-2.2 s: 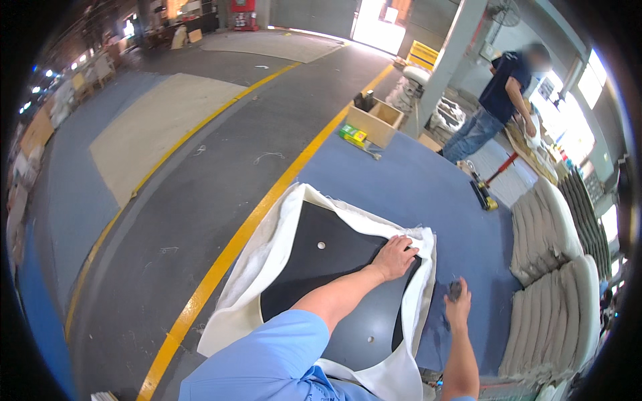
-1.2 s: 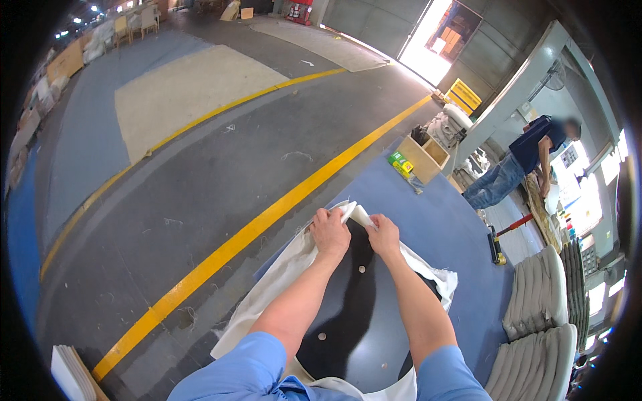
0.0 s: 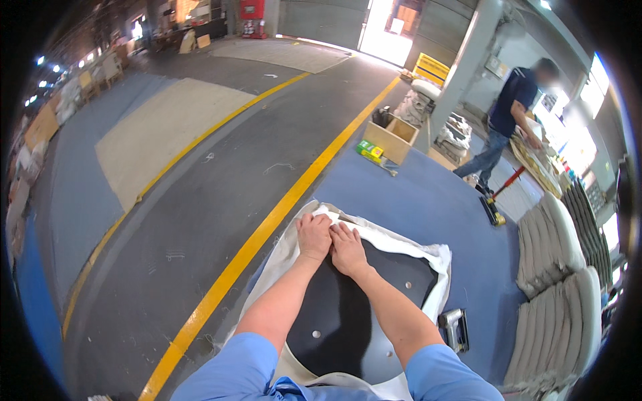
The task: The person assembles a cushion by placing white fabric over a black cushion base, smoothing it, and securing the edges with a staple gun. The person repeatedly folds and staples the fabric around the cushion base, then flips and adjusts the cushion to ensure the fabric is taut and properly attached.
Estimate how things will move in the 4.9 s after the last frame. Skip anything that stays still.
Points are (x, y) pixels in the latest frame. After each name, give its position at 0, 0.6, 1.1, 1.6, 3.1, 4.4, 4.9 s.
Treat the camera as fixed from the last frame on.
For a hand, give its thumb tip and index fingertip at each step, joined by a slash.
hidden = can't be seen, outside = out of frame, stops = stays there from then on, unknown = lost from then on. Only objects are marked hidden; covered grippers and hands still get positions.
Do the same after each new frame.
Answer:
silver pneumatic staple gun: (453, 329) (452, 324) (471, 310) (359, 228) (451, 349) (453, 356) (453, 356)
left hand: (329, 224)/(331, 220) (328, 236)/(324, 222) (337, 242)/(328, 225) (337, 242)/(331, 229) (334, 213)/(338, 213) (237, 305)/(238, 300) (241, 319)/(249, 312)
right hand: (331, 247)/(329, 229) (444, 337)/(451, 334) (464, 303)/(467, 296) (347, 230)/(353, 221) (447, 348)/(462, 331) (436, 342)/(435, 339) outside/(349, 390)

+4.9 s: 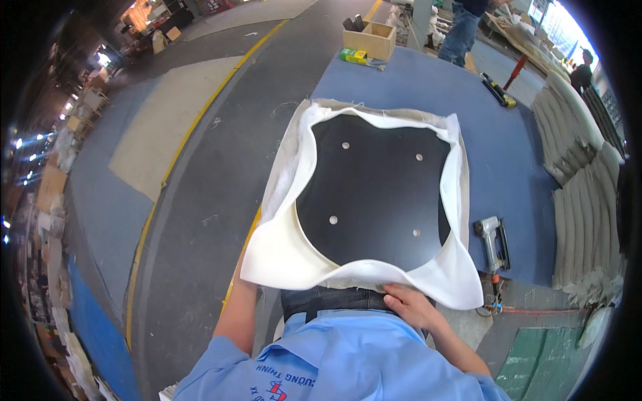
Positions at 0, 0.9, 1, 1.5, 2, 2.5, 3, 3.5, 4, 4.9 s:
left hand: (263, 231)/(272, 225) (288, 266)/(296, 271) (286, 269)/(293, 274) (289, 280)/(290, 283) (287, 275)/(292, 276) (279, 256)/(285, 254) (260, 250)/(268, 244) (246, 241)/(257, 233) (234, 246)/(244, 240) (213, 241)/(217, 240)
right hand: (385, 300)/(384, 289) (360, 290)/(359, 282) (360, 287)/(358, 282) (360, 277)/(359, 281) (355, 275)/(355, 277) (468, 275)/(464, 276) (454, 272)/(445, 266) (456, 279)/(452, 274) (454, 294)/(452, 290) (444, 315)/(440, 310)

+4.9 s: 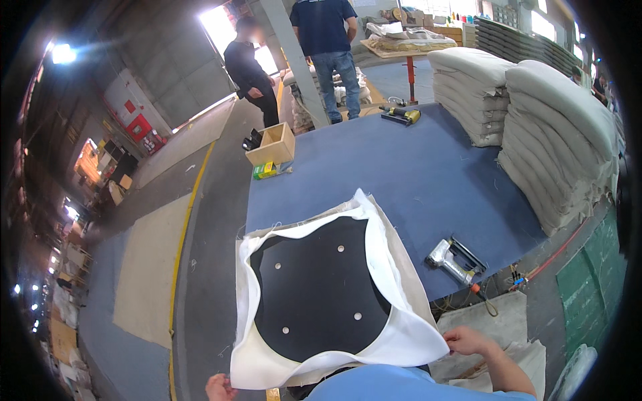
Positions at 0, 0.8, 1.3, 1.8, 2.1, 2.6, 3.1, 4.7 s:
black cushion base with white fabric cover: (316, 289) (322, 286) (319, 279) (314, 286) (315, 286) (316, 285) (315, 287) (332, 246)
left hand: (218, 372)/(222, 370) (352, 198)/(359, 188) (353, 219)/(355, 216) (340, 215)/(343, 216) (339, 209)/(344, 210) (338, 214)/(342, 215) (342, 216)/(342, 216) (350, 212)/(355, 205)
right hand: (440, 346)/(435, 343) (369, 203)/(371, 201) (368, 206)/(366, 213) (368, 204)/(367, 212) (366, 207)/(365, 214) (363, 212)/(362, 215) (361, 213)/(360, 216) (363, 221)/(364, 212)

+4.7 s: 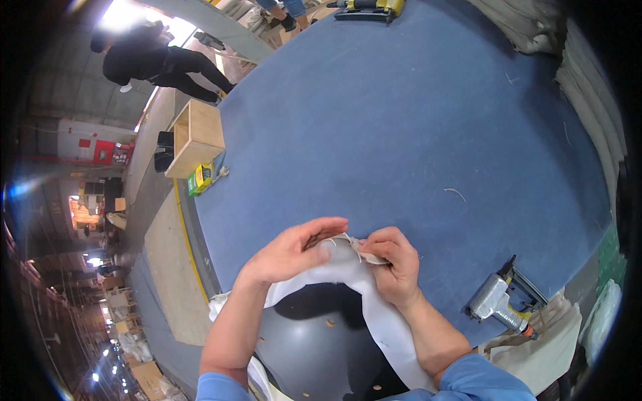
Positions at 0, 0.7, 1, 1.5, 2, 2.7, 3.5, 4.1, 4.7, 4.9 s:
left hand: (336, 261)/(345, 226) (354, 244)/(354, 230) (347, 217)/(348, 224) (350, 209)/(353, 216) (349, 214)/(351, 218) (345, 202)/(349, 212) (344, 203)/(348, 210) (348, 227)/(344, 228) (342, 229)/(345, 226) (341, 232)/(346, 227)
right hand: (365, 261)/(362, 253) (372, 199)/(376, 209) (370, 202)/(375, 208) (366, 216)/(352, 210) (360, 222)/(351, 223) (365, 229)/(359, 231) (358, 225)/(365, 191) (357, 222)/(365, 194) (361, 234)/(359, 228) (362, 233)/(358, 228)

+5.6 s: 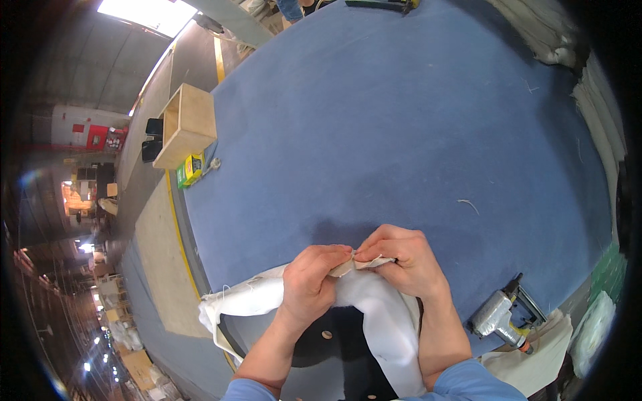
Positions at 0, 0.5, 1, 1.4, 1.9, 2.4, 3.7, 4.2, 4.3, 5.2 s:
black cushion base with white fabric cover: (317, 363) (320, 363) (322, 362) (322, 362) (322, 361) (322, 361) (324, 360) (326, 353) (327, 351) (336, 348)
silver pneumatic staple gun: (507, 315) (507, 315) (507, 315) (507, 315) (507, 315) (507, 315) (507, 315) (507, 315) (507, 315) (513, 302)
left hand: (327, 269)/(346, 254) (326, 268)/(343, 256) (328, 268)/(346, 255) (328, 268)/(346, 255) (333, 268)/(346, 258) (339, 267)/(351, 252) (336, 272)/(343, 268) (360, 242)/(368, 241) (363, 241)/(369, 239) (370, 258)/(378, 239)
right hand: (370, 264)/(359, 258) (369, 266)/(358, 259) (376, 272)/(360, 265) (380, 272)/(364, 265) (378, 275)/(365, 270) (379, 277)/(366, 272) (364, 288)/(357, 281) (357, 291)/(354, 282) (357, 290)/(355, 281) (509, 323)/(519, 309)

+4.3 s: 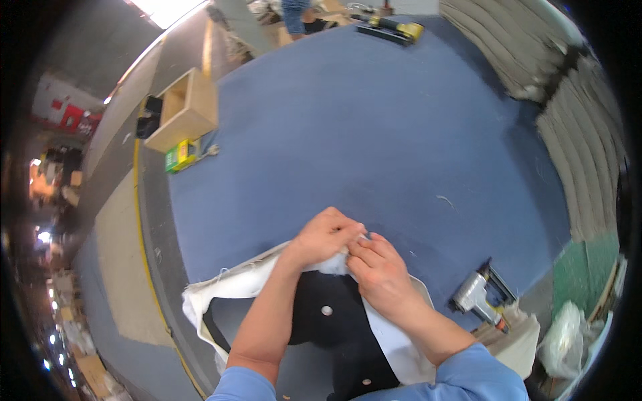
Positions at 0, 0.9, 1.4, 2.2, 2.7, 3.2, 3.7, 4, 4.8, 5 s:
black cushion base with white fabric cover: (311, 346) (318, 342) (323, 345) (326, 347) (324, 343) (306, 355) (301, 370) stops
silver pneumatic staple gun: (483, 295) (485, 281) (406, 224) (378, 221) (389, 225) (464, 270) (456, 288) stops
left hand: (354, 228)/(357, 228) (362, 241)/(366, 227) (367, 246)/(369, 223) (367, 245)/(366, 221) (367, 245)/(368, 224) (340, 277)/(351, 265) unknown
right hand: (354, 268)/(352, 260) (483, 301)/(491, 287) (426, 241)/(376, 218) (409, 220)/(360, 221) (422, 221)/(374, 212) (466, 279)/(456, 247) (465, 282)/(469, 260) (465, 298)/(467, 280) (462, 317)/(463, 303) (461, 322)/(461, 309)

